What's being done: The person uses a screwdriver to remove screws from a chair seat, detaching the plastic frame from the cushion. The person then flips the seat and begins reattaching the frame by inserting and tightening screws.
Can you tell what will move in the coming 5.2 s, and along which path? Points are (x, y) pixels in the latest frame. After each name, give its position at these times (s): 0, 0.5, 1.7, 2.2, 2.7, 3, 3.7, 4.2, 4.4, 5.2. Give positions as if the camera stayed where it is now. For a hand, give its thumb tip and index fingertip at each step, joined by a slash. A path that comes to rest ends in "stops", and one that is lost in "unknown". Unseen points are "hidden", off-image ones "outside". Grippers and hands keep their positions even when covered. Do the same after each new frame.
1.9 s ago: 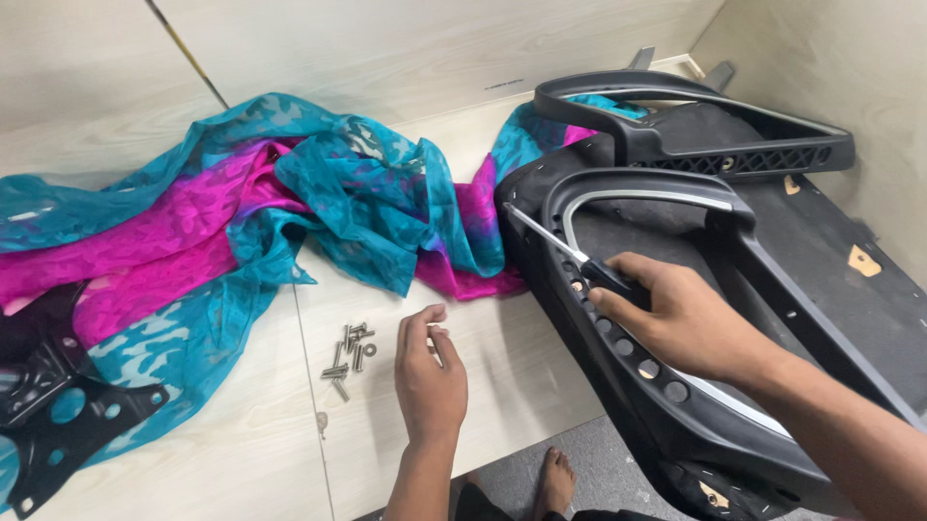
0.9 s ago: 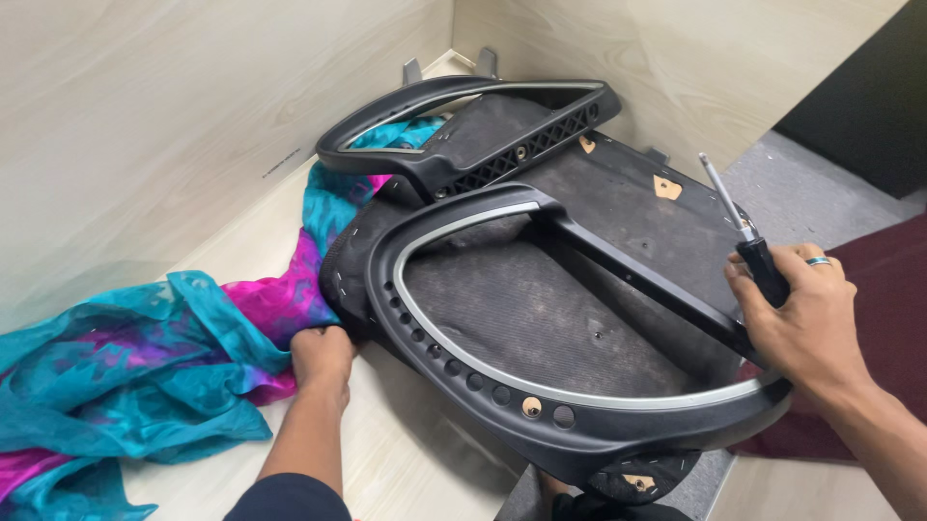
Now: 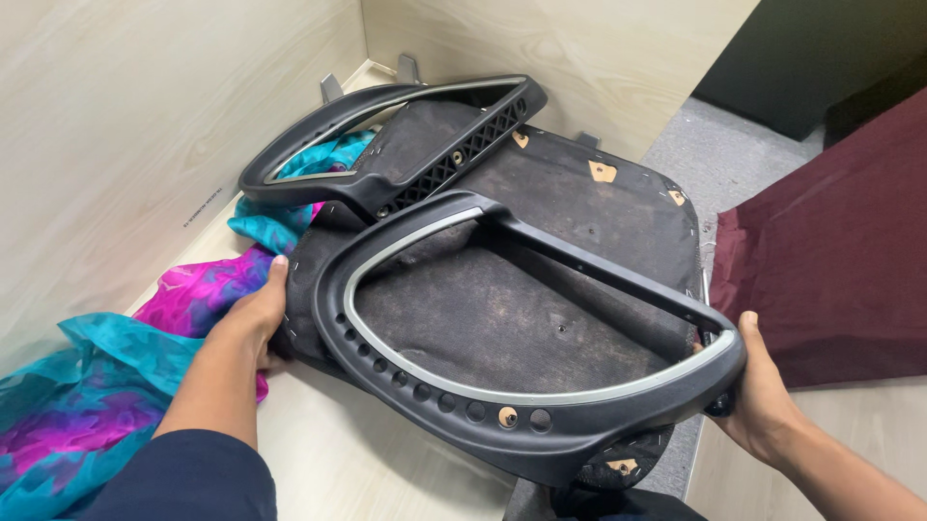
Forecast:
black-handled screwdriver: (713, 355) (711, 285) (669, 212) (669, 264) (666, 221) (664, 193) (662, 188) (702, 220) (717, 232) (696, 261)
black plastic armrest frame: (519, 333) (526, 329) (533, 317) (535, 310) (537, 293) (543, 290) (542, 307) (585, 346) (605, 362) (597, 362)
black chair seat: (500, 282) (500, 289) (488, 286) (487, 280) (485, 264) (491, 263) (479, 262) stops
left hand: (279, 257)/(277, 304) (302, 288)/(289, 326) (314, 409)/(329, 445) (325, 421)/(344, 460) (344, 430)/(358, 458) (359, 390)/(329, 415) (397, 434)/(360, 428) (441, 481)/(407, 472) (464, 500)/(438, 486) (486, 510)/outside
right hand: (755, 319)/(692, 342) (730, 296)/(706, 324) (690, 204)/(652, 236) (670, 212)/(637, 241) (665, 186)/(628, 211) (674, 180)/(647, 211) (625, 215)/(636, 223) (656, 237)/(663, 244) (674, 255)/(679, 255) (674, 298)/(666, 287)

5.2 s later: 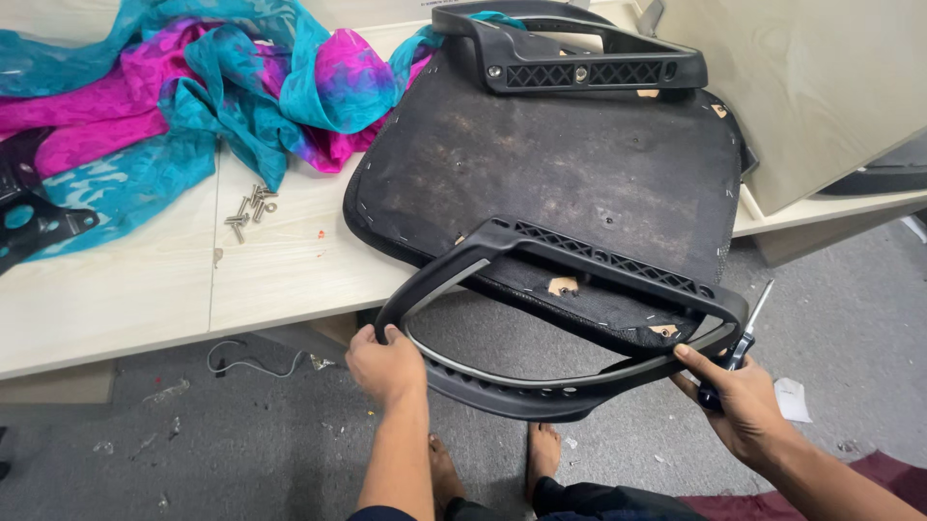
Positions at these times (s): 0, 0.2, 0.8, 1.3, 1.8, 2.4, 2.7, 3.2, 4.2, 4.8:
black-handled screwdriver: (743, 343) (735, 332) (730, 310) (758, 258) (782, 255) (696, 300) (684, 299) (685, 305) (719, 288) (711, 293)
black plastic armrest frame: (558, 318) (568, 311) (561, 307) (586, 307) (590, 310) (589, 315) (573, 314) stops
left hand: (393, 324)/(379, 325) (495, 296)/(491, 302) (512, 251)/(494, 265) (537, 251)/(510, 269) (546, 265)/(529, 279) (539, 278)/(483, 289) (544, 278)/(483, 277) (550, 265)/(449, 285) (568, 266)/(464, 297) (558, 266)/(466, 283)
right hand: (684, 352)/(692, 344) (679, 349)/(687, 337) (736, 291)/(695, 315) (730, 277)/(726, 284) (728, 285)/(752, 288) (688, 369)/(693, 318) (670, 363)/(676, 316) (670, 359)/(689, 336) (684, 353)/(692, 321) (686, 358)/(692, 327)

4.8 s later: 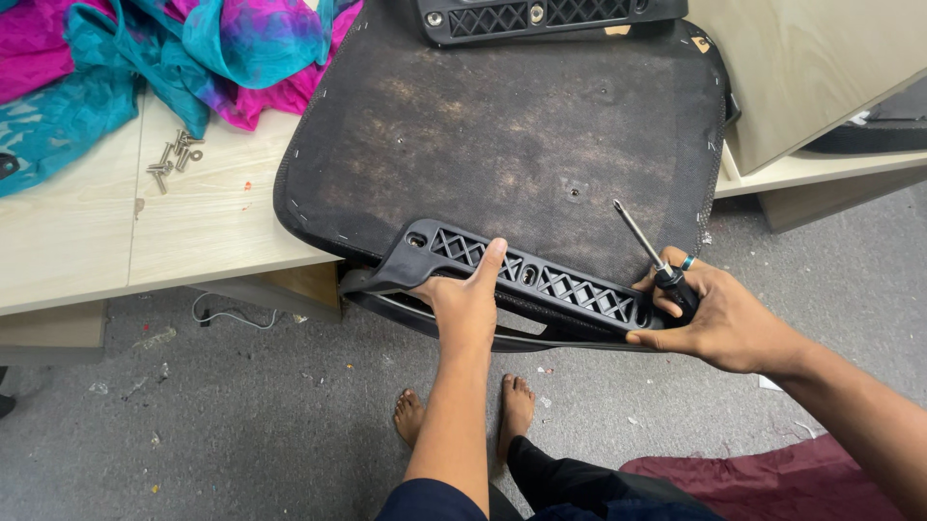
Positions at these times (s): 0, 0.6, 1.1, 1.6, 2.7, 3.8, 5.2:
black-handled screwdriver: (665, 272) (675, 276) (698, 284) (696, 282) (701, 270) (506, 195) (294, 135)
left hand: (499, 238)/(409, 254) (498, 239)/(402, 262) (495, 240)/(402, 264) (498, 241)/(401, 262) (500, 260)/(415, 280) (283, 252)/(293, 257) (185, 194)/(167, 190)
right hand: (629, 342)/(643, 307) (636, 349)/(644, 301) (653, 352)/(655, 307) (649, 349)/(694, 324) (663, 317)/(712, 326) (485, 236)/(540, 252) (286, 178)/(331, 186)

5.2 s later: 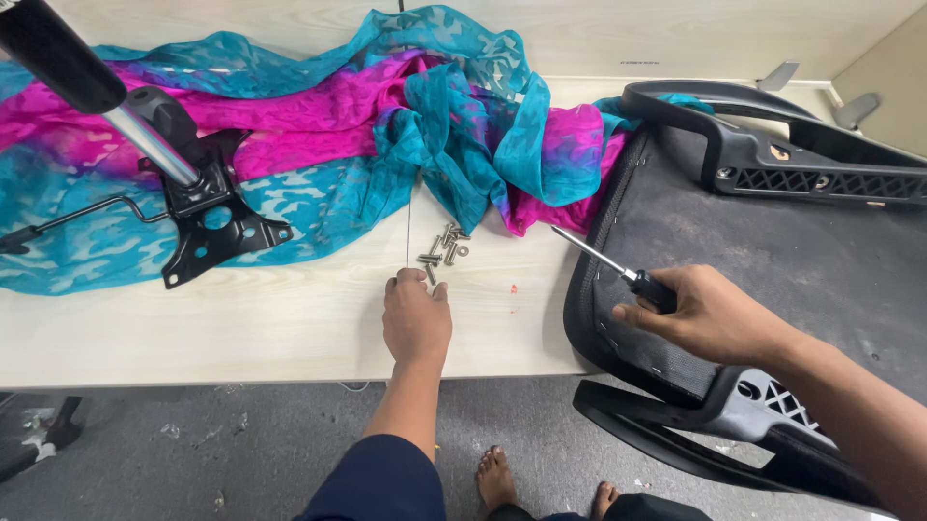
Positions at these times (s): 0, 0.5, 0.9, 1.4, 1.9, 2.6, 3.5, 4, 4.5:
black-handled screwdriver: (630, 276) (640, 275) (649, 272) (681, 298) (770, 345) (890, 412) (845, 445) (826, 438) (831, 434)
black plastic armrest frame: (775, 449) (775, 449) (775, 449) (775, 449) (775, 449) (775, 449) (749, 452) (755, 455) (766, 455)
silver screw: (430, 275) (430, 278) (465, 277) (573, 310) (684, 377) (744, 417) (739, 411) stops
left hand: (442, 289)/(420, 280) (436, 285)/(425, 286) (475, 280)/(466, 282) (578, 318)/(564, 315) (683, 382)/(668, 375) (732, 416)/(721, 398) (724, 414)/(714, 397) (719, 415)/(708, 396) (723, 420)/(709, 403)
right hand: (611, 314)/(668, 334) (619, 312)/(674, 333) (628, 311)/(677, 331) (658, 334)/(719, 349) (748, 385)/(799, 404) (925, 451)/(889, 409) (896, 486)/(872, 453) (884, 477)/(851, 440) (866, 457)/(841, 427)

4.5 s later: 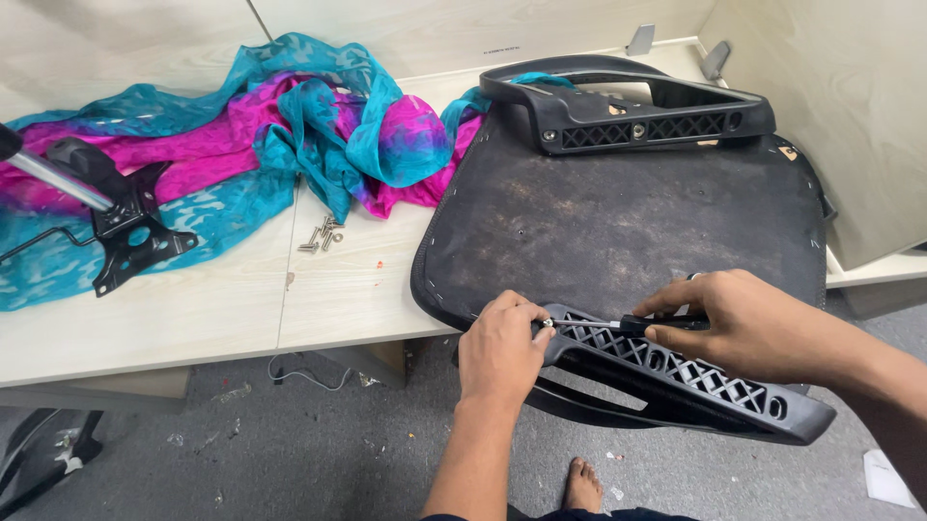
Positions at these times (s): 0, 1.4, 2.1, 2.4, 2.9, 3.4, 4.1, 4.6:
black-handled screwdriver: (626, 324) (639, 322) (613, 284) (618, 278) (609, 272) (600, 277) (565, 279) (556, 279)
right hand: (642, 336)/(643, 319) (662, 333)/(660, 321) (643, 286)/(657, 233) (644, 264)/(646, 209) (636, 254)/(639, 205) (624, 263)/(625, 218) (580, 278)/(562, 214) (557, 275)/(547, 214)

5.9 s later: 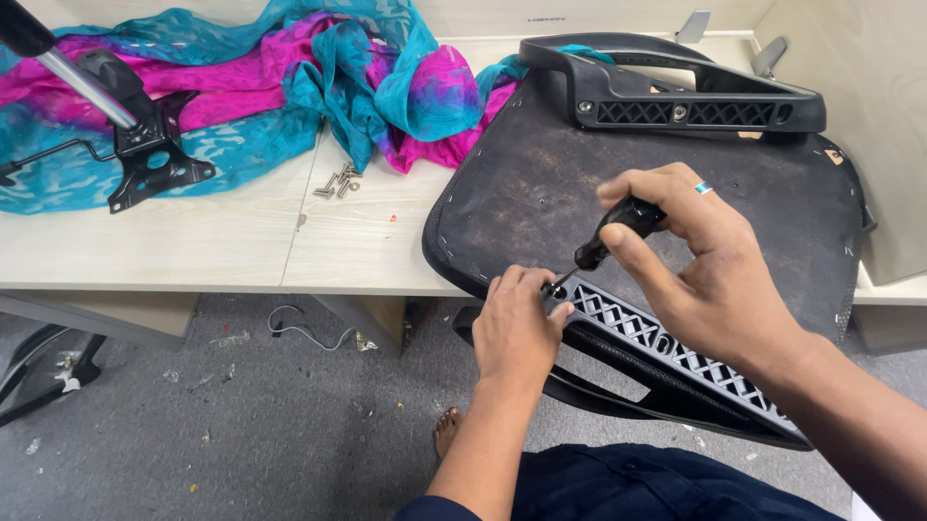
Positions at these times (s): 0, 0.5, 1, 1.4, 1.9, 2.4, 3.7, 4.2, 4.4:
right hand: (609, 236)/(605, 193) (632, 235)/(618, 167) (612, 239)/(598, 186) (616, 239)/(599, 195) (601, 243)/(593, 200) (605, 241)/(597, 197) (621, 245)/(602, 200) (643, 234)/(621, 188) (624, 239)/(619, 193)

